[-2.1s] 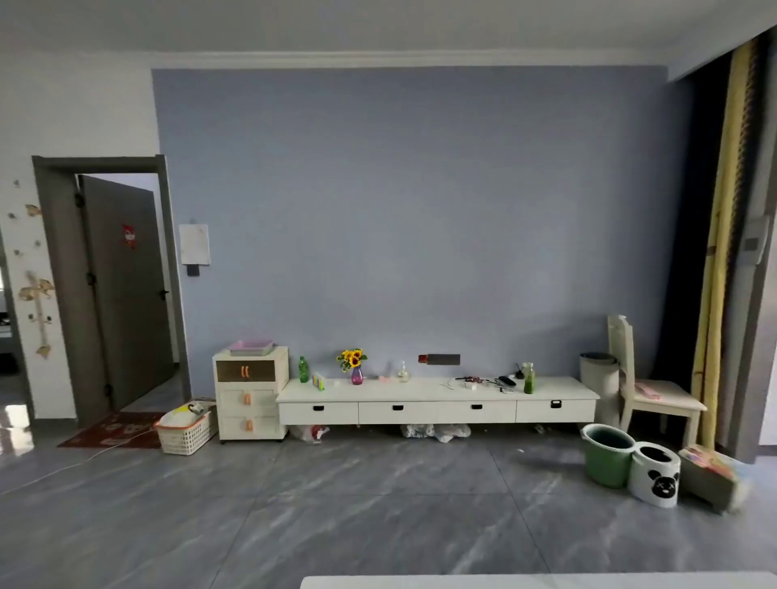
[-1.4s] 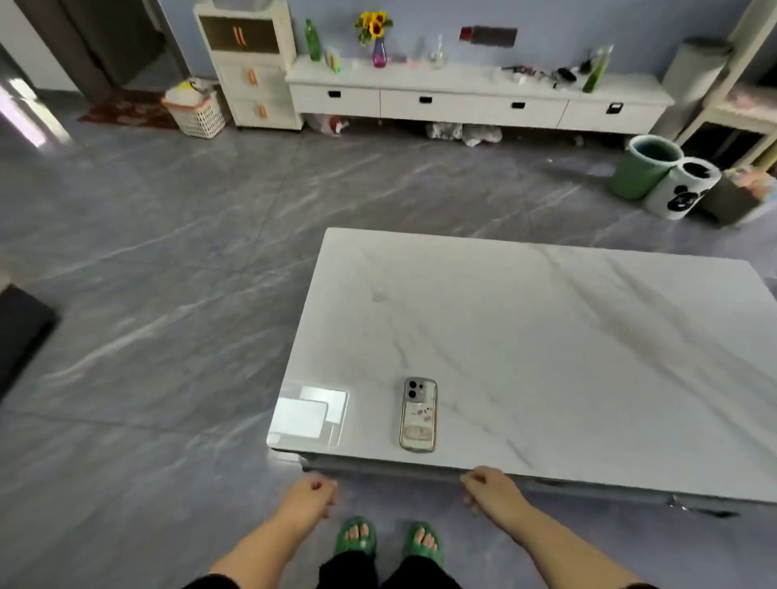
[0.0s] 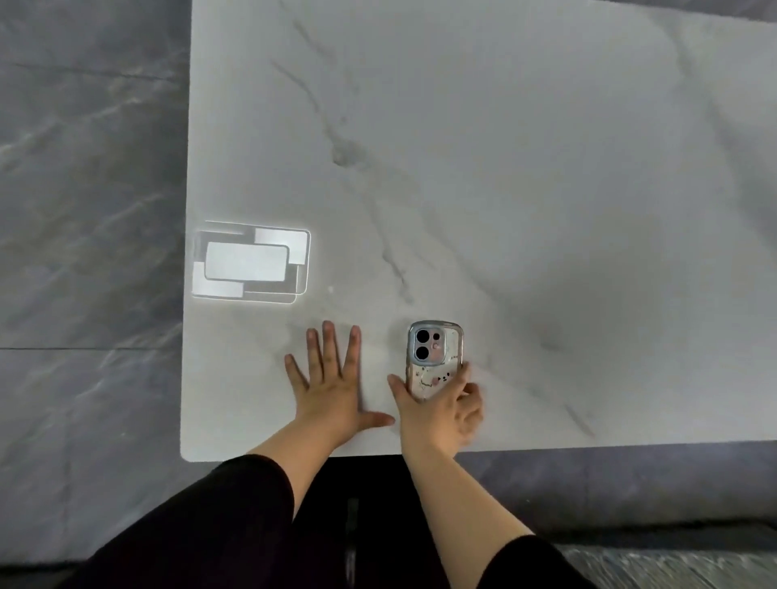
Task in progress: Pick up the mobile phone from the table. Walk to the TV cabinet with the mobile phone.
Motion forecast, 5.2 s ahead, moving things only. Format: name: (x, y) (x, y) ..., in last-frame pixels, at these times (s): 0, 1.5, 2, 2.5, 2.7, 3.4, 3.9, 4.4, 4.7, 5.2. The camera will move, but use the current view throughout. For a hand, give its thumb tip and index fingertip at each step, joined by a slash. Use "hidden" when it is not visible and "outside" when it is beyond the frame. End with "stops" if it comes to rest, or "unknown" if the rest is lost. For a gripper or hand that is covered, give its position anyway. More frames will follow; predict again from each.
phone in cartoon-patterned case: (435, 364) outside outside outside outside outside outside outside outside outside
left hand: (398, 416)/(346, 323) outside outside outside outside outside outside outside outside outside
right hand: (391, 375)/(470, 365) outside outside outside/(33, 492) outside/(13, 392) outside outside outside outside outside

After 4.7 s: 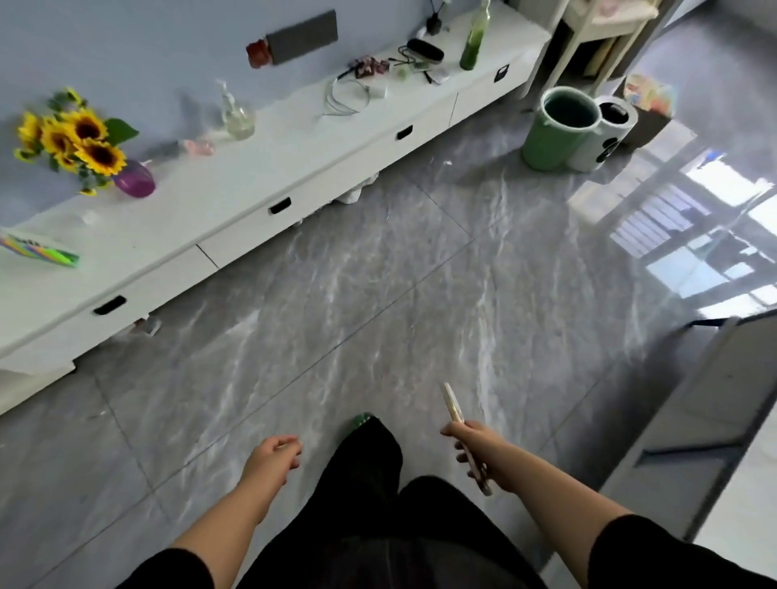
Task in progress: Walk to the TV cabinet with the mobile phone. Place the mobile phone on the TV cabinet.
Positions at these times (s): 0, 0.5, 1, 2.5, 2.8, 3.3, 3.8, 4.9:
phone in cartoon-patterned case: (466, 440) (529, 291) (443, 145) (313, 108) (297, 117) stops
left hand: (296, 446)/(298, 443) (372, 253)/(373, 256) (346, 189)/(350, 192) (322, 130)/(283, 126) (325, 135)/(285, 136) (323, 133)/(284, 137) (326, 131)/(286, 136) (333, 124)/(291, 134)
right hand: (443, 433)/(449, 438) (508, 291)/(517, 303) (427, 144)/(432, 157) (302, 107)/(311, 116) (286, 124)/(300, 116) (283, 127)/(298, 110) (300, 126)/(301, 110) (362, 86)/(367, 86)

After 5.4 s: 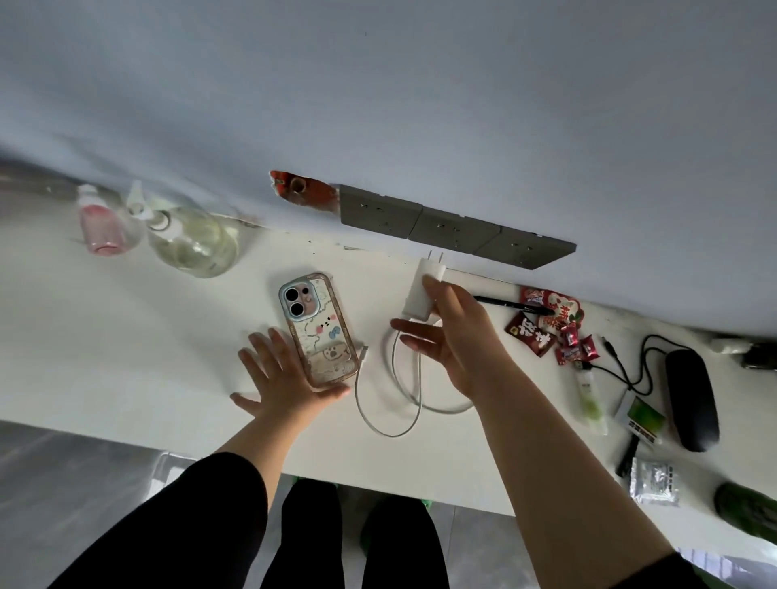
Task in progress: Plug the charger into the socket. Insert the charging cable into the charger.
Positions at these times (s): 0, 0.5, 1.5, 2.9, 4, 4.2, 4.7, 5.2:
white charger plug: (425, 289) (439, 270) (440, 261) (444, 253) stops
white charging cable: (410, 379) (410, 379) (410, 379) (410, 379) (414, 382) (414, 382) (418, 401) (430, 400)
right hand: (425, 280)/(417, 286) (442, 261)/(428, 277) (441, 259)/(434, 258) (447, 243)/(434, 262) (435, 321)/(441, 330) (433, 323)/(433, 327) (436, 328)/(415, 332) (434, 314)/(416, 321)

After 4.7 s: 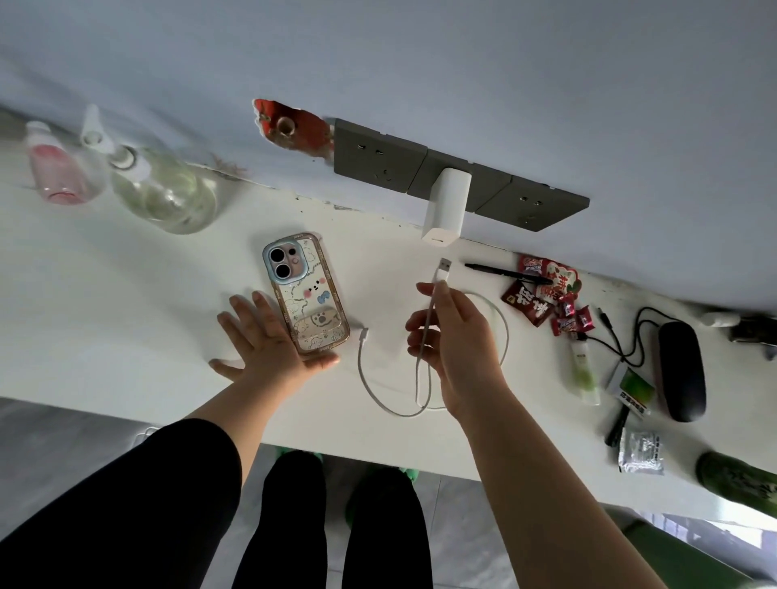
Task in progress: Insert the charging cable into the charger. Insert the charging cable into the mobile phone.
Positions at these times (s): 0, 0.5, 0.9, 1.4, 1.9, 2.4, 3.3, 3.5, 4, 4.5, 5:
phone in cartoon-patterned case: (306, 293) (306, 293) (306, 293) (306, 293) (306, 293) (306, 293) (307, 295) (318, 297) (297, 357) (291, 456) (328, 457)
white charging cable: (420, 358) (433, 355) (426, 345) (416, 336) (417, 333) (443, 338) (446, 352) (446, 352) (452, 317) (559, 370) (559, 408)
left hand: (345, 360)/(255, 295) (345, 359)/(256, 296) (345, 360)/(255, 295) (346, 358)/(255, 294) (344, 358)/(253, 294) (345, 356)/(254, 293) (314, 299)/(359, 290) (307, 318)/(350, 285) (293, 414)/(302, 314) outside/(286, 378) outside/(327, 390)
right hand: (437, 286)/(414, 291) (436, 270)/(417, 278) (431, 263)/(411, 268) (431, 258)/(411, 261) (434, 257)/(427, 262) (351, 319)/(382, 309) (358, 374)/(354, 388) (354, 372)/(350, 387) (391, 379)/(388, 397) (558, 539)/(549, 553) (573, 531)/(584, 563)

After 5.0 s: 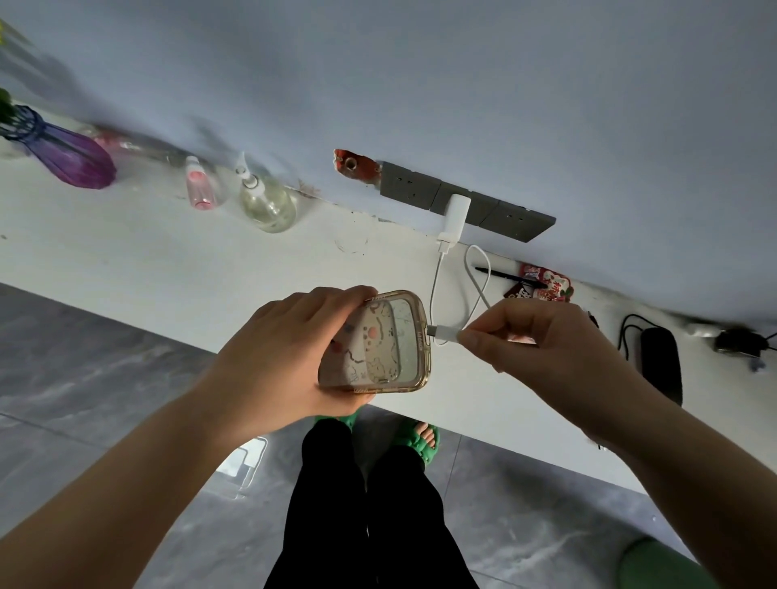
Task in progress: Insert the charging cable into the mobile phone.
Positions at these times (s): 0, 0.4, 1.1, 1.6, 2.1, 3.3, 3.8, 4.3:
phone in cartoon-patterned case: (364, 342) (373, 353) (386, 361) (393, 355) (395, 353) (382, 362) (379, 368) (336, 319)
white charging cable: (461, 291) (466, 295) (470, 295) (470, 294) (470, 289) (456, 294) (429, 281) (430, 298)
left hand: (370, 399)/(368, 295) (374, 403)/(376, 304) (384, 405)/(384, 311) (384, 398)/(389, 303) (387, 397)/(393, 299) (376, 403)/(380, 307) (377, 417)/(375, 352) (261, 273)/(294, 294)
right hand: (459, 334)/(463, 346) (460, 349)/(463, 361) (467, 358)/(463, 367) (482, 354)/(479, 361) (478, 348)/(477, 357) (448, 360)/(452, 374) (395, 411)/(378, 329) (383, 298)/(353, 335)

